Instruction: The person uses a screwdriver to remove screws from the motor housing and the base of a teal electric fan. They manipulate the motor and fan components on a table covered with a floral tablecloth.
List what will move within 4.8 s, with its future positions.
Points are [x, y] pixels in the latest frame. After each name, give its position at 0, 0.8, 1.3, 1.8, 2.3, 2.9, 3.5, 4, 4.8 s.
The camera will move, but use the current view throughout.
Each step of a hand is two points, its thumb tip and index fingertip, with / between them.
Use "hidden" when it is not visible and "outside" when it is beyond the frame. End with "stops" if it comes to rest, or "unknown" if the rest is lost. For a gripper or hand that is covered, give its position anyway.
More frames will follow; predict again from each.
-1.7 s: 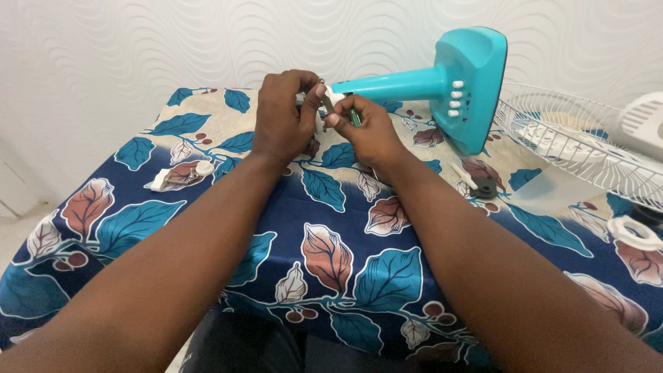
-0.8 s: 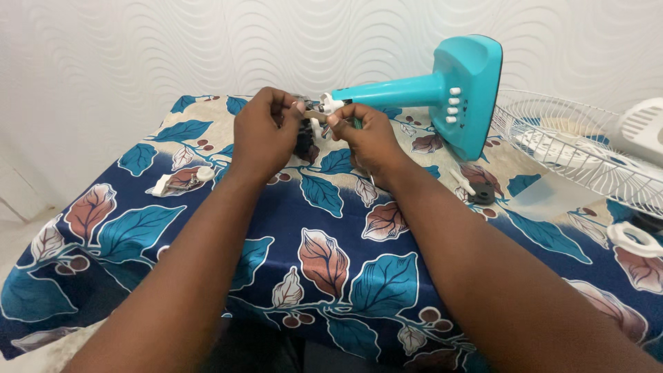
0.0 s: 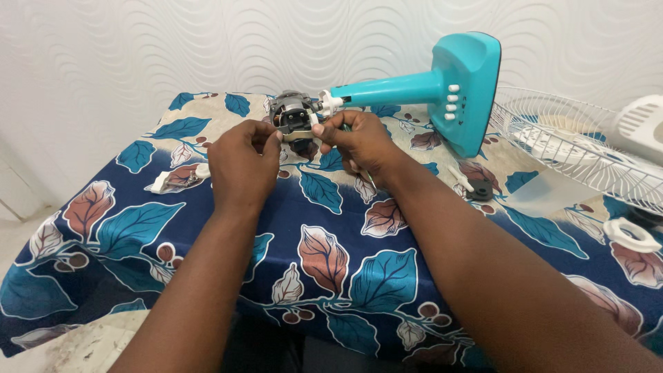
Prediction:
green-handled screwdriver: [367, 171] [366, 175] [367, 174] [371, 172] [332, 125] hidden hidden hidden hidden
curved metal linkage arm: [297, 135] [297, 137] [298, 136] [307, 136] [354, 106] [436, 159] [440, 184] stops
left hand: [277, 134]/[272, 132] [187, 174]/[186, 173] [238, 157]/[228, 149] [284, 137]/[281, 144] [320, 108]/[316, 119] [421, 144]/[411, 146] [440, 148]/[432, 143] [301, 75]/[296, 80] [291, 89]/[288, 105]
right hand: [316, 127]/[326, 135] [315, 128]/[326, 135] [315, 125]/[324, 133] [325, 116]/[332, 125] [329, 136]/[331, 136] [327, 147]/[331, 125] [333, 146]/[338, 130] [334, 129]/[338, 129] [316, 123]/[330, 139]

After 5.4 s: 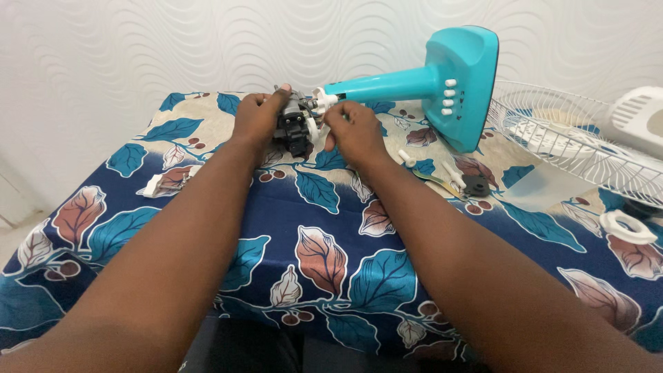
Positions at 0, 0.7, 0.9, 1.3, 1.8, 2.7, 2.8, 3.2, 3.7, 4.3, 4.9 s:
green-handled screwdriver: [345, 117] [332, 129] [332, 128] [335, 115] [329, 128] [331, 129] [330, 129] [327, 132] [308, 122] stops
right hand: [329, 114]/[325, 123] [343, 95]/[333, 116] [345, 88]/[334, 114] [314, 110]/[329, 112] [308, 125]/[323, 121] [313, 121]/[331, 119] [312, 122]/[330, 120] [307, 122]/[323, 119] [301, 127]/[320, 141] [303, 133]/[320, 132] [303, 116]/[313, 143]

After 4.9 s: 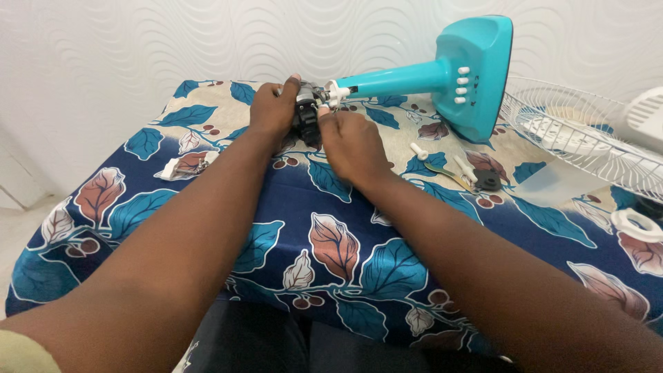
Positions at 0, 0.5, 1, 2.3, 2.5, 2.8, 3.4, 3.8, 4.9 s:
green-handled screwdriver: [318, 108] [318, 109] hidden [309, 114] [309, 114] [310, 116] [311, 118] [337, 97] [377, 90]
left hand: [297, 77]/[289, 97] [293, 76]/[285, 92] [294, 79]/[285, 91] [294, 78]/[285, 94] [295, 78]/[286, 93] [299, 79]/[287, 93] [297, 77]/[287, 93] [296, 75]/[286, 93] [301, 73]/[292, 79]
right hand: [317, 103]/[325, 131] [330, 103]/[327, 108] [324, 112]/[326, 126] [312, 118]/[319, 130] [307, 119]/[311, 131] [316, 129]/[316, 129] [313, 127]/[327, 135] [309, 127]/[337, 119] [342, 94]/[363, 86]

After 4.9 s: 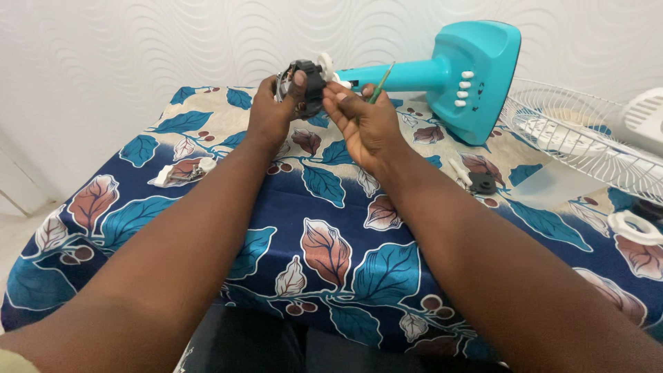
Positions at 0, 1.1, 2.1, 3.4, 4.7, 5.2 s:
green-handled screwdriver: [376, 93] [352, 81] [352, 87] [348, 89] [341, 98] [344, 98]
left hand: [300, 77]/[291, 83] [316, 99]/[280, 52] [314, 108]/[282, 53] [324, 122]/[298, 62] stops
right hand: [341, 97]/[362, 90] [355, 91]/[352, 96] [337, 84]/[343, 81] [326, 81]/[347, 98] [327, 105]/[327, 97] [328, 100]/[335, 94]

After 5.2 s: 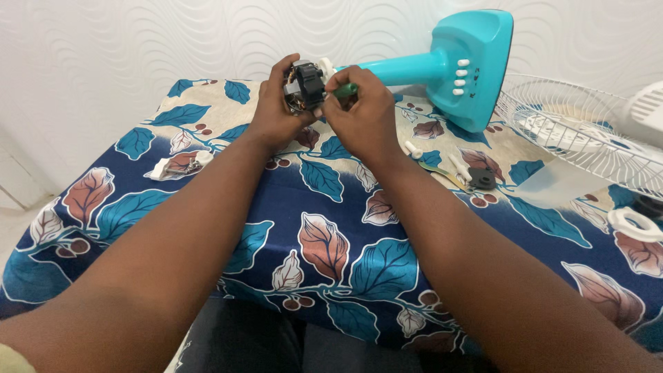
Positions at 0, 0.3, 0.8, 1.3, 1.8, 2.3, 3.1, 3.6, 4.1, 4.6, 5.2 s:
green-handled screwdriver: [343, 91] [351, 87] [346, 99] [344, 93] [346, 97] [346, 94] [347, 90] [345, 103] [349, 103] [352, 90] [353, 95]
right hand: [326, 94]/[334, 87] [329, 82]/[345, 86] [326, 104]/[331, 96] [327, 97]/[332, 90] [330, 100]/[336, 93] [332, 101]/[340, 90] [327, 90]/[335, 87] [325, 106]/[338, 97] [329, 104]/[330, 104] [326, 88]/[340, 89] [334, 96]/[346, 85]

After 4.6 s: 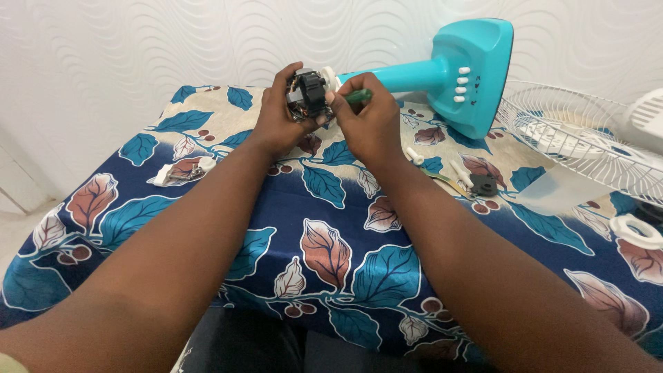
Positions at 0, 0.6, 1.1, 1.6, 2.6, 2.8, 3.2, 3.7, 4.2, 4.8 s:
right hand: [329, 95]/[343, 96] [337, 102]/[349, 92] [333, 110]/[337, 109] [338, 92]/[349, 92] [357, 77]/[349, 110] [345, 87]/[358, 95] [342, 100]/[351, 96] [338, 99]/[348, 95] [337, 98]/[347, 94] [334, 85]/[348, 94]

